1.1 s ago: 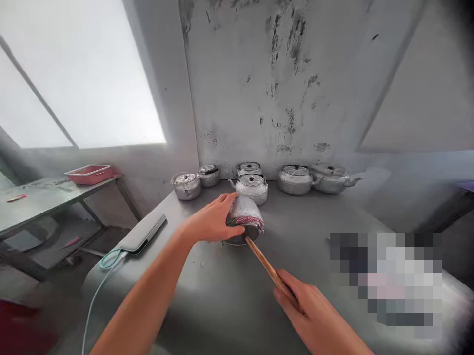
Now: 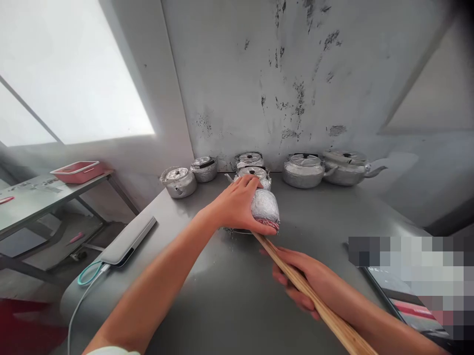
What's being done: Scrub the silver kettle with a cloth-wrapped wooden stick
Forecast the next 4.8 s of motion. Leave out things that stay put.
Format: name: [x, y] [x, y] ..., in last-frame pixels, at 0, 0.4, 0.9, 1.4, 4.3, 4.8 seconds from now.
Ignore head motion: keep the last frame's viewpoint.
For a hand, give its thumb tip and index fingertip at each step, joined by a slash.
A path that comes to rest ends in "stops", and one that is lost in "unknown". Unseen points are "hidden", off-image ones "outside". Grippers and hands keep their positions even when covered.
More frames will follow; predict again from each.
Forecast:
white cloth with red trim: [264, 209] [271, 214] [271, 212] [270, 210] [258, 201] [257, 200]
wooden-handled hammer: [295, 279] [294, 284] [292, 279] [289, 276] [280, 278] [280, 278]
left hand: [276, 235]/[267, 190] [284, 241]/[278, 194] [283, 236]/[277, 194] [284, 235]/[277, 193] [277, 218]/[259, 186] [276, 217]/[259, 185]
right hand: [273, 249]/[271, 268] [279, 259]/[285, 289] [280, 253]/[274, 274] [280, 253]/[274, 275] unknown

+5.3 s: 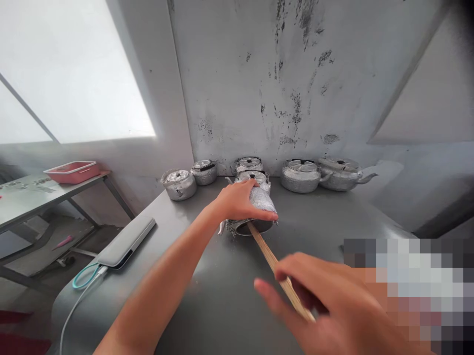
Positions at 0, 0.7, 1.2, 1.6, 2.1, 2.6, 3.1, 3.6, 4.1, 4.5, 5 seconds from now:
white cloth with red trim: [259, 202] [267, 210] stops
wooden-handled hammer: [281, 276] [290, 278] [283, 281] [283, 279] [279, 285] [284, 285] [289, 283] [286, 283] [289, 282] [282, 284] [280, 282]
left hand: [278, 219]/[260, 189] [280, 237]/[267, 198] [283, 242]/[271, 200] [281, 240]/[271, 198] [281, 242]/[269, 198] [281, 240]/[268, 201] [283, 239]/[269, 200] [283, 238]/[269, 199] [280, 234]/[269, 194] [285, 237]/[267, 197] [279, 237]/[265, 197]

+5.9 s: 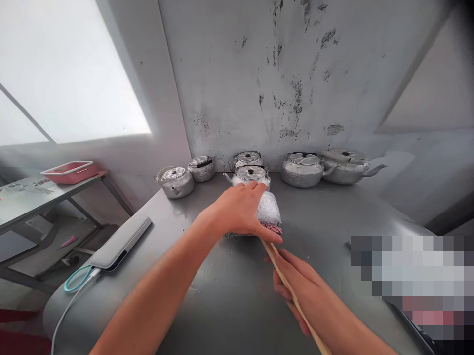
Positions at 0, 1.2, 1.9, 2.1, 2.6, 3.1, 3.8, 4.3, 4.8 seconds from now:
wooden-handled hammer: [288, 287] [290, 283] [288, 283] [287, 283] [287, 283] [283, 275] [280, 263] [279, 262] [279, 267]
left hand: [283, 243]/[270, 194] [282, 234]/[268, 196] [282, 233]/[268, 196] [282, 233]/[268, 195] [283, 232]/[267, 195] [288, 236]/[269, 197] [286, 233]/[267, 196] [287, 236]/[268, 196] [285, 237]/[267, 197]
right hand: [272, 253]/[270, 275] [273, 251]/[274, 274] [271, 253]/[271, 274] [271, 253]/[269, 273] [271, 253]/[268, 273] [269, 253]/[268, 274] [273, 253]/[279, 277] [275, 255]/[275, 276] [274, 256]/[272, 275]

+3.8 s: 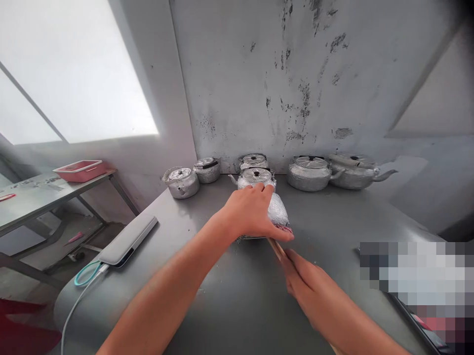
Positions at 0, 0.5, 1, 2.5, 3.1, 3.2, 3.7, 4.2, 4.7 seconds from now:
silver kettle without lid: [256, 227] [257, 227] [256, 227] [252, 228] [252, 227] [251, 227] [252, 228] [247, 225] [247, 226]
white cloth with red trim: [276, 212] [276, 213] [275, 212] [272, 211] [272, 211] [271, 211] [270, 212] [265, 209] [265, 210]
wooden-handled hammer: [287, 267] [286, 266] [285, 271] [293, 285] [288, 284] [287, 283] [292, 273] [282, 279] [280, 280]
left hand: [293, 237]/[274, 199] [294, 239]/[274, 199] [292, 241]/[273, 200] [286, 238]/[273, 198] [286, 239]/[272, 198] [286, 239]/[271, 199] [286, 237]/[266, 203] [283, 235]/[262, 199] [280, 232]/[259, 200]
right hand: [279, 256]/[286, 281] [281, 258]/[281, 280] [280, 260]/[278, 278] [277, 255]/[271, 269] [276, 256]/[268, 271] [275, 257]/[270, 273] [281, 256]/[290, 282] [269, 267]/[266, 280] [272, 263]/[266, 278]

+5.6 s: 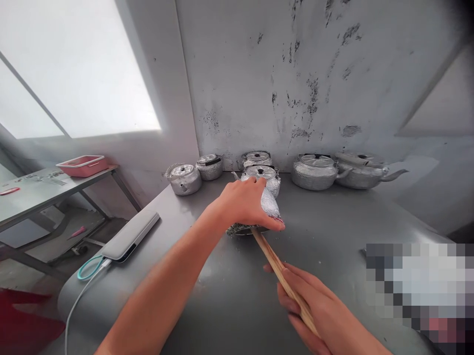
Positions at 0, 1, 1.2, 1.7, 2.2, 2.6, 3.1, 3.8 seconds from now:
wooden-handled hammer: [284, 280] [285, 278] [286, 279] [294, 280] [291, 280] [293, 281] [295, 282] [289, 283]
left hand: [285, 228]/[263, 197] [288, 231]/[266, 197] [288, 230]/[266, 197] [288, 231]/[266, 197] [289, 233]/[268, 196] [288, 232]/[267, 197] [288, 235]/[268, 199] [294, 245]/[271, 202]
right hand: [281, 263]/[270, 278] [278, 259]/[269, 270] [279, 258]/[270, 270] [281, 255]/[279, 274] [278, 253]/[276, 272] [277, 252]/[279, 275] [283, 254]/[279, 274] [281, 259]/[273, 278]

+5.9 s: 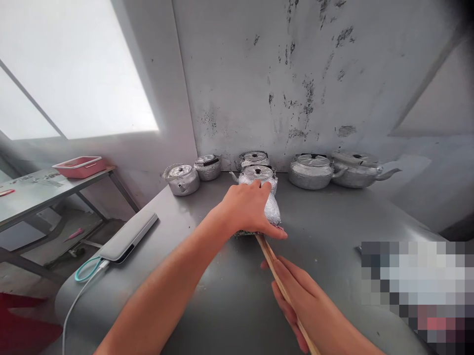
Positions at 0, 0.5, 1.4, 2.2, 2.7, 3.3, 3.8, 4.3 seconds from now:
silver kettle without lid: [253, 225] [254, 225] [254, 224] [253, 223] [254, 223] [248, 219] [238, 207] [234, 225]
white cloth with red trim: [272, 210] [272, 211] [273, 212] [271, 210] [271, 207] [261, 198] [230, 175] [223, 179]
wooden-handled hammer: [281, 284] [282, 284] [285, 285] [288, 281] [291, 281] [297, 274] [302, 210] [406, 187]
left hand: [290, 239]/[267, 200] [289, 239]/[266, 201] [289, 238]/[267, 201] [288, 234]/[268, 197] [290, 235]/[274, 190] [273, 218]/[260, 178] [234, 180]/[239, 186] [236, 190]/[235, 189]
right hand: [270, 257]/[262, 268] [274, 260]/[266, 268] [275, 262]/[266, 275] [277, 254]/[272, 275] [279, 254]/[276, 278] [279, 249]/[281, 272] [303, 229]/[299, 224] [336, 187]/[349, 223]

